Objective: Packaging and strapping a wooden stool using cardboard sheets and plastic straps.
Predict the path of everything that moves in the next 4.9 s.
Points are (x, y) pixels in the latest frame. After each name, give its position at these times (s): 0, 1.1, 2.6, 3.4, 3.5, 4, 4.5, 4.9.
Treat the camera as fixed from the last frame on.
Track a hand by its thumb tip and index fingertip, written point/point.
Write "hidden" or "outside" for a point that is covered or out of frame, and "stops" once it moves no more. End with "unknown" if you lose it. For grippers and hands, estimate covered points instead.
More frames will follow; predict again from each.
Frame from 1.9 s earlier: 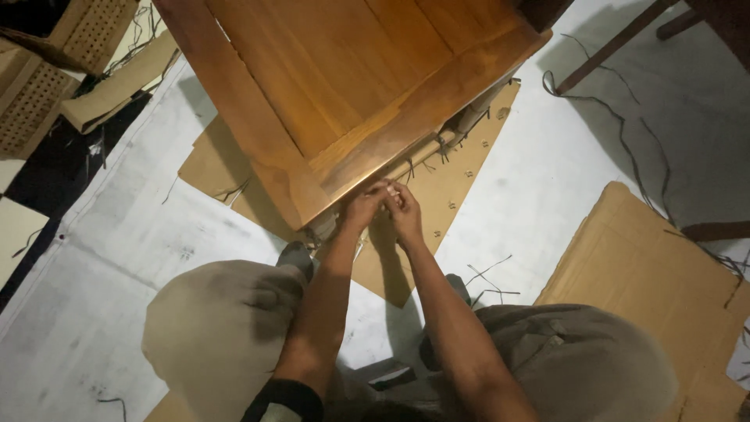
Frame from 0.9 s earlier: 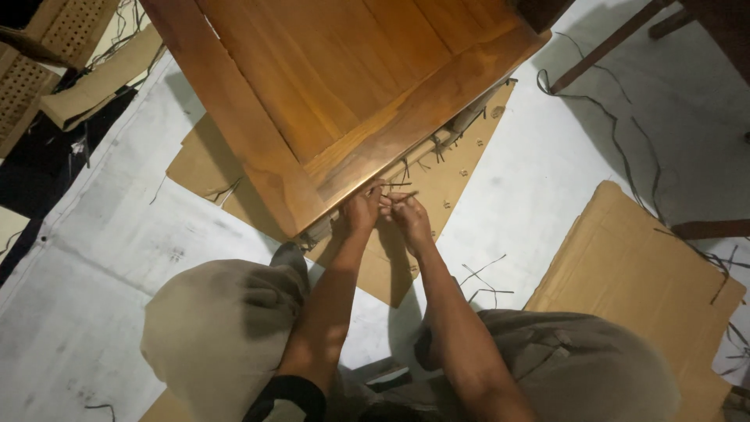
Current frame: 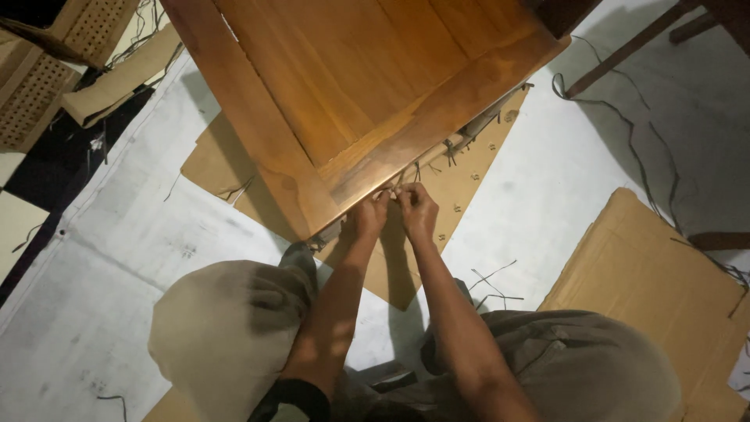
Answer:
right hand: (399, 191)/(402, 191) (398, 191)/(398, 197) (403, 204)/(400, 210) (388, 200)/(387, 197) (390, 197)/(388, 197) (396, 194)/(392, 197) stops

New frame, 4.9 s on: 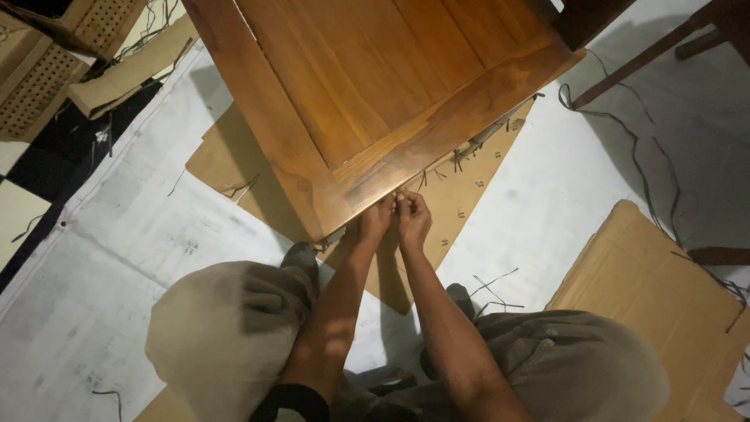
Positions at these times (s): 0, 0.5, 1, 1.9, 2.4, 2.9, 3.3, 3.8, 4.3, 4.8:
short black plastic strap: (395, 198) (394, 198) (396, 198) (388, 197) (391, 197) (393, 200) (397, 172) stops
left hand: (387, 196)/(389, 207) (392, 196)/(389, 204) (392, 200)/(386, 205) (384, 194)/(384, 201) (379, 190)/(373, 191) (378, 189)/(370, 196) (391, 194)/(371, 186) (410, 239)/(412, 225) (428, 241)/(428, 236) (483, 271)/(484, 266)
right hand: (400, 196)/(400, 194) (401, 198)/(401, 194) (400, 200)/(397, 197) (393, 203)/(392, 202) (396, 209)/(396, 211) (397, 212)/(397, 214) (402, 226)/(403, 230) (420, 240)/(419, 244) (434, 243)/(432, 244) (490, 278)/(486, 278)

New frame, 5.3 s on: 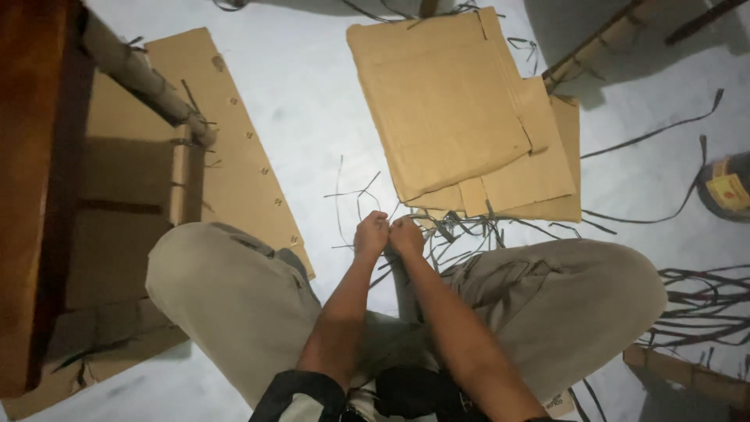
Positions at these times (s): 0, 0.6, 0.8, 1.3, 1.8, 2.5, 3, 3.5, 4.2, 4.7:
thin black plastic strap: (359, 196) (359, 196) (359, 196) (359, 196) (368, 186) (364, 182) (357, 188) (323, 191) (264, 231) (249, 259)
left hand: (386, 221)/(387, 217) (377, 221)/(381, 217) (375, 220)/(379, 216) (372, 224)/(366, 210) (368, 196)/(365, 188) (370, 188)/(360, 180) (357, 182)/(349, 175) (309, 178)/(304, 178) (261, 227)/(258, 227) (214, 267)/(197, 262)
right hand: (394, 227)/(394, 227) (391, 221)/(392, 212) (406, 223)/(412, 212) (405, 219)/(406, 210) (406, 204)/(405, 199) (369, 216)/(368, 211) (371, 209)/(368, 214) (356, 205)/(355, 208) (276, 232)/(278, 231) (273, 245)/(281, 247)

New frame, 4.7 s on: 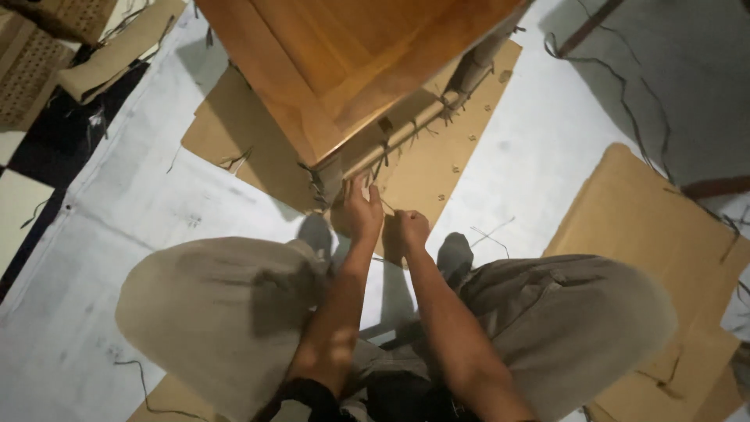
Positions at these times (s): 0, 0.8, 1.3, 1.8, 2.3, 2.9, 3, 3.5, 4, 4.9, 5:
thin black plastic strap: (386, 204) (371, 184) (374, 187) (377, 190) (370, 182) (370, 188) stops
left hand: (372, 186)/(367, 173) (366, 179)/(377, 183) (380, 185)/(378, 180) (372, 187)/(372, 178) (369, 193)/(370, 189) stops
right hand: (398, 212)/(399, 219) (376, 189)/(366, 189) (379, 186)/(372, 184) (380, 196)/(378, 195) (374, 179)/(376, 187) (386, 154)/(378, 162) (390, 163)/(381, 170) (368, 176)/(363, 176) (366, 195)/(361, 190) (380, 196)/(379, 199) (383, 187)/(382, 192)

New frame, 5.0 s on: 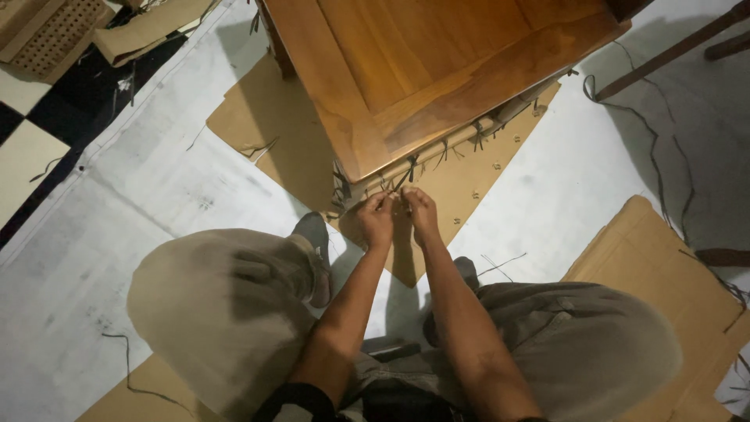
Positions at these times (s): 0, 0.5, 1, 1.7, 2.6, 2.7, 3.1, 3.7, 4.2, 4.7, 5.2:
right hand: (404, 191)/(402, 196) (391, 185)/(392, 189) (395, 185)/(395, 188) (394, 190)/(390, 183) (396, 188)/(396, 189) (395, 188)/(395, 189) (395, 188)/(395, 186) (398, 186)/(401, 185) (395, 186)/(393, 184) stops

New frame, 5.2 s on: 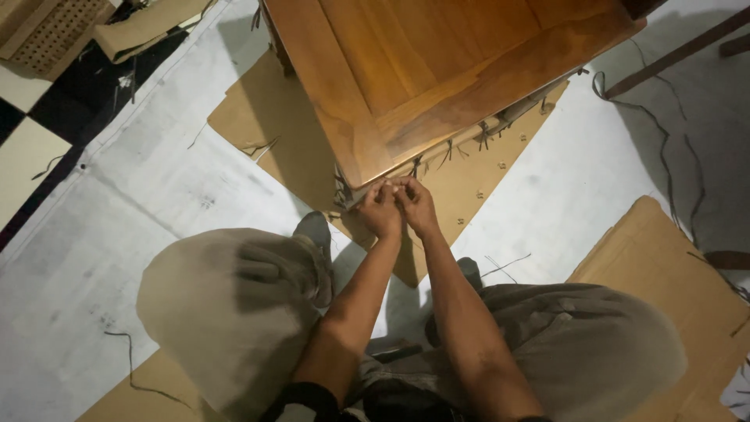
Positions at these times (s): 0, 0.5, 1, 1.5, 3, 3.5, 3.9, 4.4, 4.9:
left hand: (393, 183)/(387, 181) (389, 181)/(389, 181) (390, 182)/(391, 187) (386, 195)/(391, 178) (389, 203)/(377, 177) (389, 205)/(381, 177) (388, 205)/(383, 176) (388, 195)/(382, 185) (387, 191)/(387, 185)

